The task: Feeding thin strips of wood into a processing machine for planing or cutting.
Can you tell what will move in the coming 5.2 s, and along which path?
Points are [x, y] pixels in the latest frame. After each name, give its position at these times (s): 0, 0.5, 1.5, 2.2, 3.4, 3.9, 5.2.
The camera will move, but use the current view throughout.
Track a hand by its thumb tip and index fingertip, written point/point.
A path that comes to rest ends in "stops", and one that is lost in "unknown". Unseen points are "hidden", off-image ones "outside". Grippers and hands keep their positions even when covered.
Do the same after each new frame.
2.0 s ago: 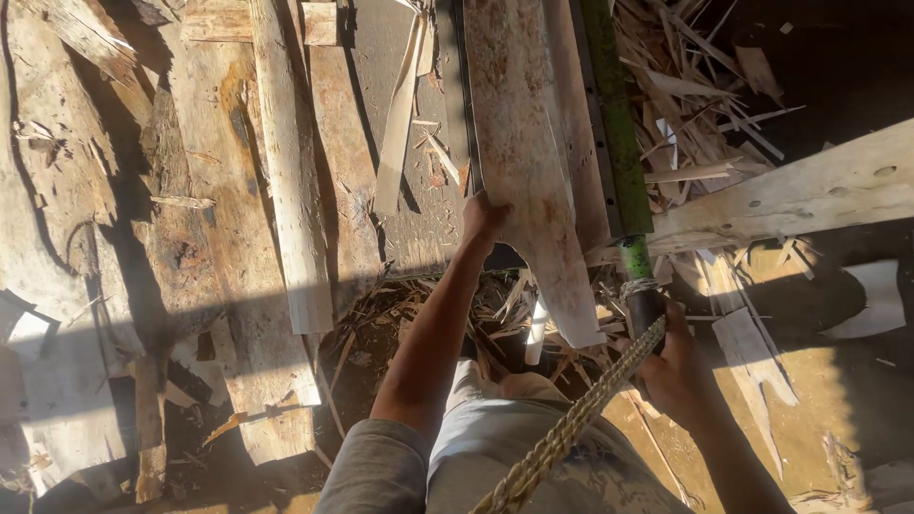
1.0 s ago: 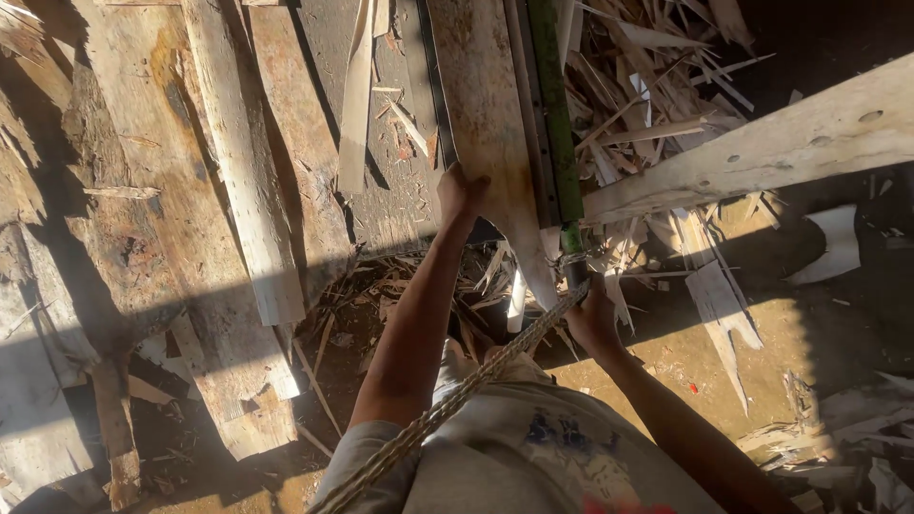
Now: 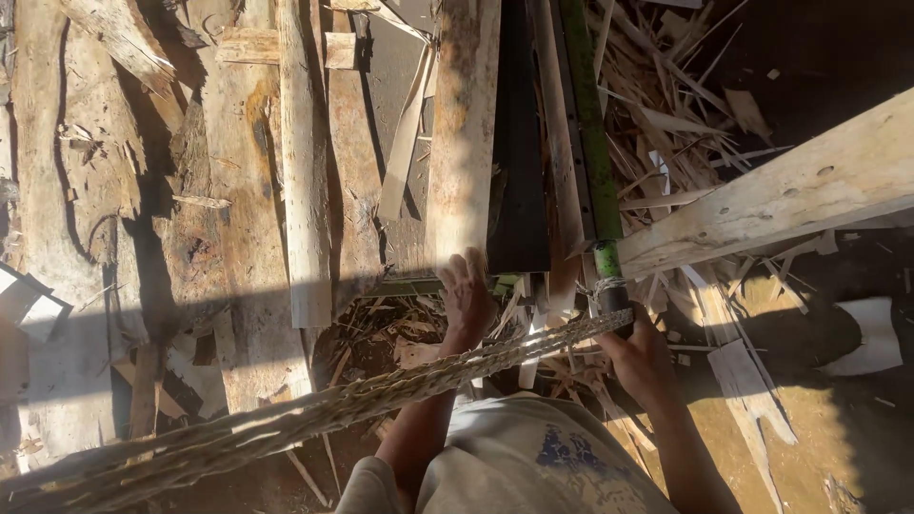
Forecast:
long wood veneer strip: [464, 114] [472, 155] [505, 154] [509, 147] [505, 147] [478, 191] [475, 154]
green cutter lever with blade: [596, 164] [590, 170] [595, 164] [581, 180] [578, 180] [580, 190] [594, 170]
left hand: [470, 296]/[470, 250] [483, 328]/[477, 286] [496, 287]/[492, 258] [505, 285]/[497, 251] [495, 262]/[489, 232] [468, 289]/[471, 279] [467, 257]/[468, 244]
right hand: [601, 328]/[611, 312] [598, 334]/[612, 315] [601, 336]/[615, 290] [581, 335]/[597, 315] [580, 334]/[592, 322] [618, 343]/[588, 335] [514, 353]/[518, 339]

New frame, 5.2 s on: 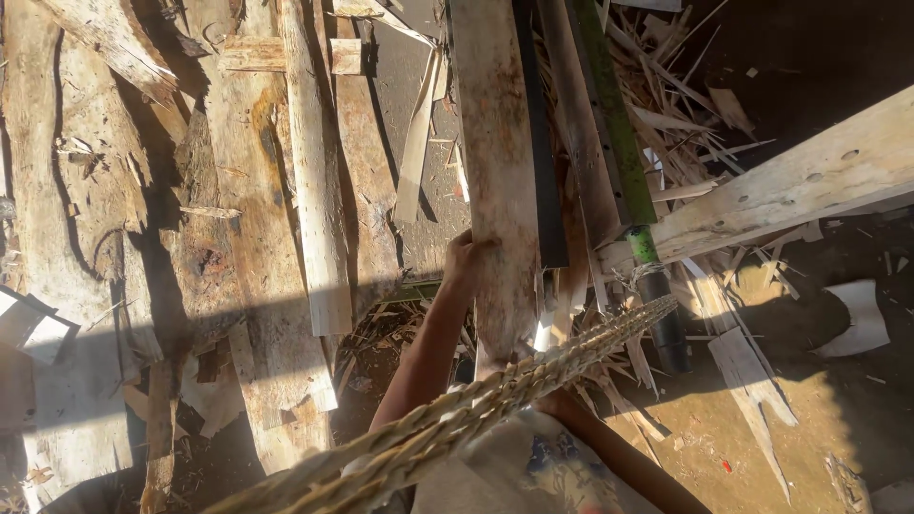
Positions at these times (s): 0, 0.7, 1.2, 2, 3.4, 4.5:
long wood veneer strip: [498, 143] [308, 179] [307, 213] [322, 205] [94, 371] hidden
green cutter lever with blade: [623, 150] [623, 150] [631, 158] [620, 165] [611, 135] [611, 135]
left hand: [496, 244]/[493, 233] [390, 205]/[397, 206] [426, 200]/[433, 205] [439, 192]/[437, 194] [195, 384]/[209, 357] [520, 253]/[510, 240]
right hand: [539, 340]/[541, 326] [596, 264]/[600, 241] [635, 324]/[636, 286] [626, 311]/[645, 278] [393, 318]/[384, 291] [585, 311]/[598, 304]

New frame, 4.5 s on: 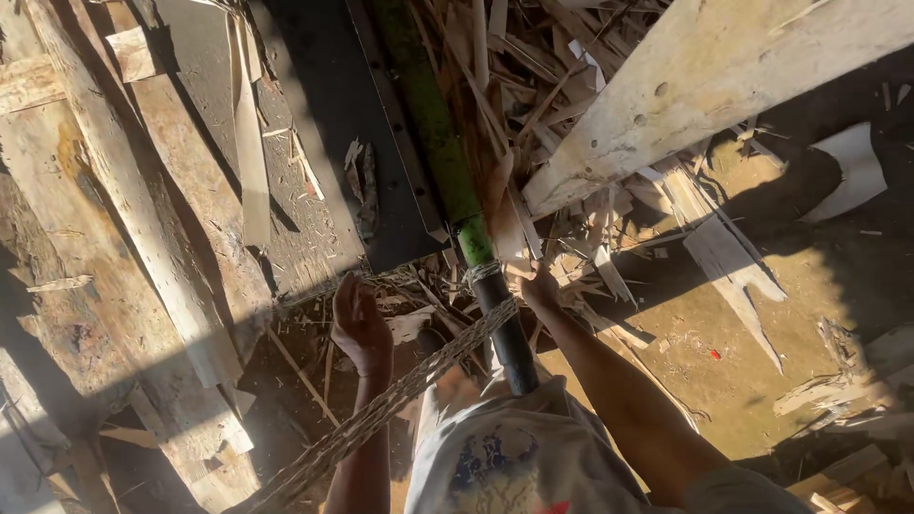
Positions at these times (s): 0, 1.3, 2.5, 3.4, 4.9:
green cutter lever with blade: [440, 143] [440, 143] hidden [411, 129] [469, 132]
short wood veneer piece: [506, 214] [508, 183] [460, 80] [254, 283] [257, 331]
narrow wood scrap: hidden hidden [540, 252] hidden [516, 311]
left hand: [365, 287]/[351, 273] [373, 219]/[350, 203] [446, 253]/[462, 218] [231, 368]/[235, 337] [218, 420]/[222, 384]
right hand: [517, 277]/[534, 262] [522, 241]/[522, 242] [531, 297]/[536, 260] [497, 366]/[504, 263] [542, 272]/[537, 275]

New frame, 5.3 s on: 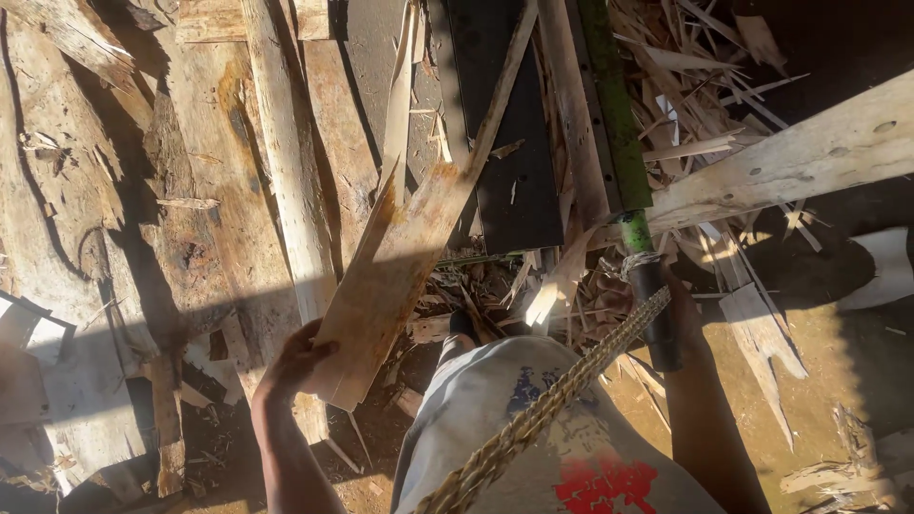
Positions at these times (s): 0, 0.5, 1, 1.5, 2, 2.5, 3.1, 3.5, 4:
green cutter lever with blade: [620, 136] [623, 141] [616, 145] [643, 116] [606, 157] [628, 145] [628, 151] [583, 166] [610, 155]
short wood veneer piece: [386, 278] [377, 243] [456, 162] [478, 144] [454, 145] [511, 121] [521, 109] [519, 110] [486, 113]
left hand: [335, 345]/[338, 319] [288, 288]/[297, 260] [395, 168]/[390, 151] [417, 148]/[416, 126] [409, 167]/[403, 161] [510, 170]/[500, 165] [519, 158]/[505, 151] [517, 160]/[506, 157] [528, 180]/[479, 150]
right hand: [667, 275]/[627, 267] [636, 327]/[647, 250] [621, 326]/[649, 253] [649, 316]/[683, 252] [605, 315]/[625, 287] [628, 316]/[646, 274] [634, 316]/[655, 270] [587, 311]/[612, 282] [607, 310]/[626, 283]

